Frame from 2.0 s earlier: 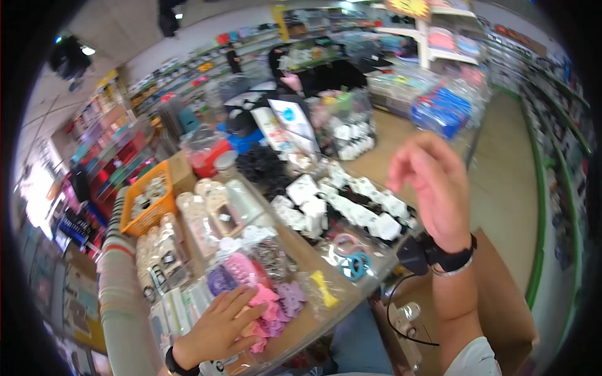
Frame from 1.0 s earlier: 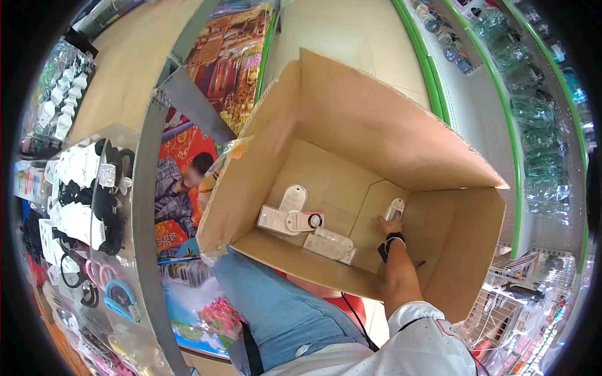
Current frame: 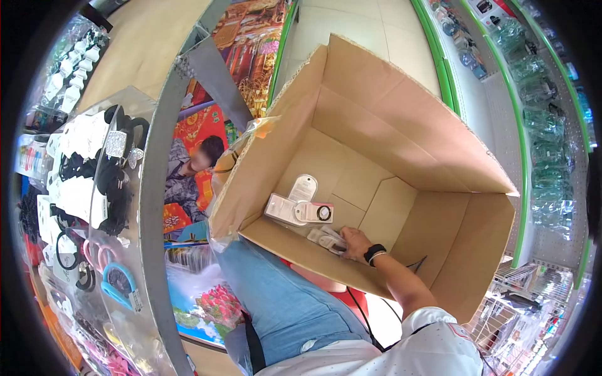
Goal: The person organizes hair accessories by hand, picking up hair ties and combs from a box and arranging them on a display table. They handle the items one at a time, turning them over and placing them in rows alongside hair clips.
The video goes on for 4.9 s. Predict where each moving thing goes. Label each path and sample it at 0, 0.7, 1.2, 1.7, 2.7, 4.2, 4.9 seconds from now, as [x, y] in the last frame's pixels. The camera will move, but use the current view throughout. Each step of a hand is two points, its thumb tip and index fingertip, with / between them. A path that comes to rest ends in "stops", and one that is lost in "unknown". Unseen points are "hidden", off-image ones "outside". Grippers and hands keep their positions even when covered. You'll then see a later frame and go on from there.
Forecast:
bunch of packaged hair ties: [328, 240] [316, 229] [287, 222] [277, 217] [276, 218] hidden outside
right hand: [343, 255]/[343, 235] [336, 240]/[333, 220] [309, 240]/[315, 217] [296, 230]/[297, 198] [318, 216]/[306, 189] [304, 241]/[300, 220] [427, 169]/[400, 140]

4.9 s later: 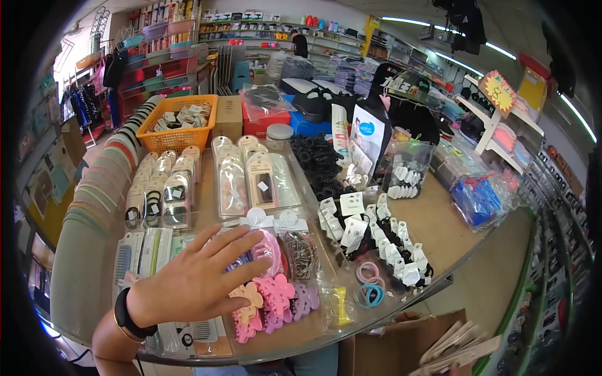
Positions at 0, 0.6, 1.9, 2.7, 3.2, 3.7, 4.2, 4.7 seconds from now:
bunch of packaged hair ties: [457, 350] [366, 176] [392, 161] [386, 161] stops
pack of dark hair accessories: hidden hidden [308, 154] [275, 136] [281, 142] [281, 143] [278, 149] hidden
left hand: [248, 307]/[268, 263] [273, 193]/[307, 160] [276, 153]/[280, 149] [267, 140]/[270, 145] [272, 147]/[270, 150] [276, 166]/[263, 133] [267, 169]/[264, 150] [299, 143]/[302, 123]
right hand: [453, 363]/[450, 354] [386, 220]/[362, 187] [401, 169]/[383, 155] [396, 169]/[384, 158] [395, 169]/[382, 158] [394, 169]/[382, 158] [392, 170]/[380, 157] [385, 173]/[375, 158]

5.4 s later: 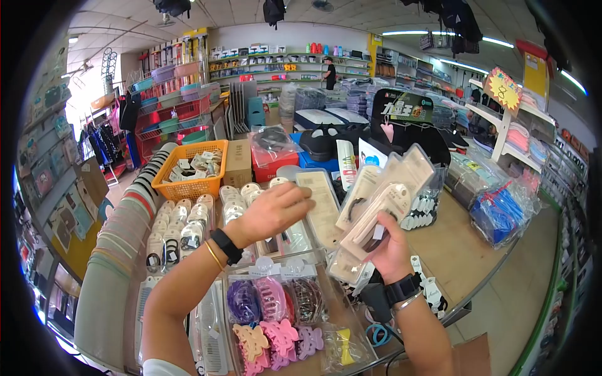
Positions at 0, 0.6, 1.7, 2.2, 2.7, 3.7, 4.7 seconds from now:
beige hair tie pack: [320, 207] [290, 200] [290, 208] [284, 206] [286, 200] hidden hidden
pack of brown hair ties: [376, 222] [379, 222] [376, 221] [375, 222] [375, 223] [318, 191] [292, 213]
left hand: [300, 214]/[314, 205] [290, 202]/[276, 193] [279, 225]/[279, 208] [288, 233]/[288, 210] [326, 228]/[334, 200] [306, 196]/[305, 188] [293, 221]/[298, 204]

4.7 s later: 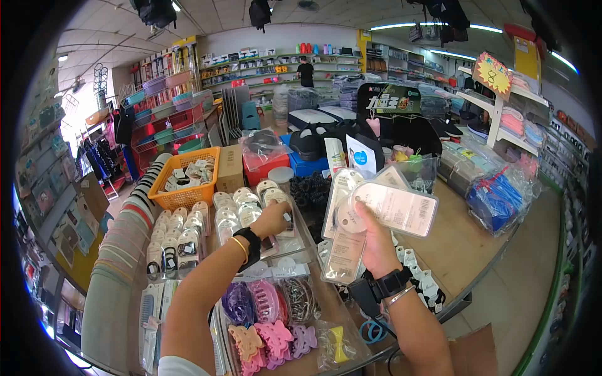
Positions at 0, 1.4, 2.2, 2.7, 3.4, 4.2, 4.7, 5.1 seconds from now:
bunch of packaged hair ties: [368, 216] [329, 228] [347, 219] [345, 220] [335, 251] [335, 236] [334, 245] [347, 253]
clear pack of black hair ties: hidden [308, 149] [283, 220] [286, 222] hidden hidden hidden hidden
clear pack of black hair ties: [395, 209] [337, 204] [359, 195] [353, 198] [312, 213] [287, 225] [285, 235] [285, 235]
beige pack with dark hair tie rings: hidden hidden [327, 208] [320, 211] [328, 254] [328, 227] [323, 241] [319, 242]
left hand: [284, 222]/[288, 205] [295, 164]/[293, 150] [283, 225]/[283, 197] [286, 236]/[295, 215] [297, 230]/[306, 221] [277, 221]/[276, 199] [303, 234]/[318, 217] [298, 231]/[307, 215]
right hand: [360, 205]/[355, 198] [327, 228]/[319, 221] [348, 213]/[343, 206] [342, 218]/[335, 212] [333, 218]/[323, 231] [348, 209]/[336, 221] [340, 213]/[330, 230] [346, 209]/[345, 233]

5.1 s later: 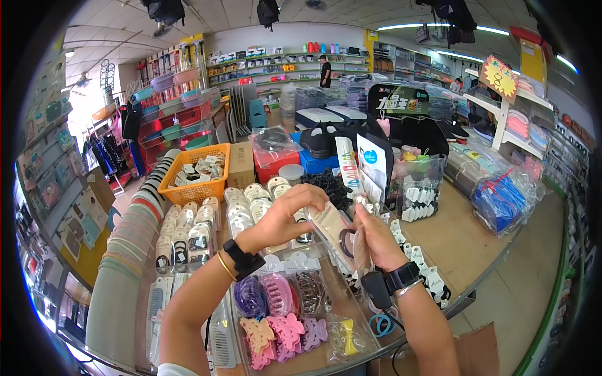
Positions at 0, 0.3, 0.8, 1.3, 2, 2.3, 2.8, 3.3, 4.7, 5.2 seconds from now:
beige pack with dark hair tie rings: [336, 234] [336, 227] [289, 195] [298, 208] [299, 225] stops
beige pack with black hair accessory: hidden hidden hidden hidden hidden hidden hidden [337, 222] [246, 238] [246, 238]
left hand: [314, 225]/[323, 209] [314, 220]/[322, 207] [273, 183]/[268, 172] [290, 192]/[290, 181] [295, 219]/[291, 199] [293, 219]/[287, 203] [330, 232]/[350, 199] [319, 212]/[321, 203] [230, 240]/[234, 221] [173, 368]/[169, 356]
right hand: [359, 204]/[358, 227] [361, 204]/[355, 228] [374, 196]/[356, 222] [371, 199]/[353, 227] [372, 199]/[357, 224] [373, 199]/[364, 221] [377, 196]/[367, 216] [376, 198]/[365, 218] [363, 203]/[354, 222] [390, 203]/[383, 219]

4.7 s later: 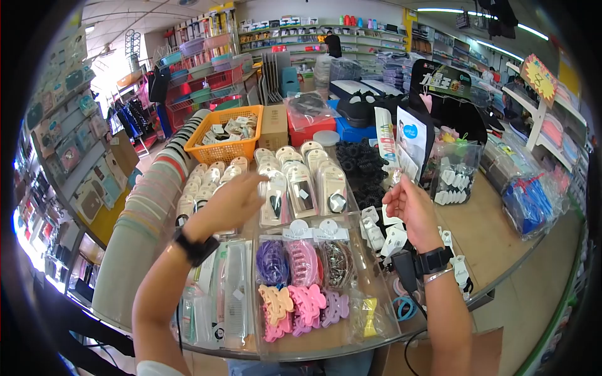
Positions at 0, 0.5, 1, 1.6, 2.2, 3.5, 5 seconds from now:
packaged grey comb: [237, 291] [237, 291] [237, 291] [231, 284] [248, 289] [227, 283] [199, 291]
comb pack with pink header: [201, 315] [201, 315] [201, 315] [201, 315] [190, 298] [190, 290] [188, 285]
left hand: [259, 201]/[265, 180] [180, 336]/[177, 323] [195, 335]/[191, 325] [201, 348]/[193, 333] [157, 324]/[145, 303] [176, 328]/[158, 299] [164, 327]/[157, 301]
right hand: [406, 175]/[394, 195] [444, 176]/[434, 192] outside [197, 323]/[205, 296] [221, 302]/[232, 279] [201, 295]/[210, 292] [174, 314]/[177, 291]

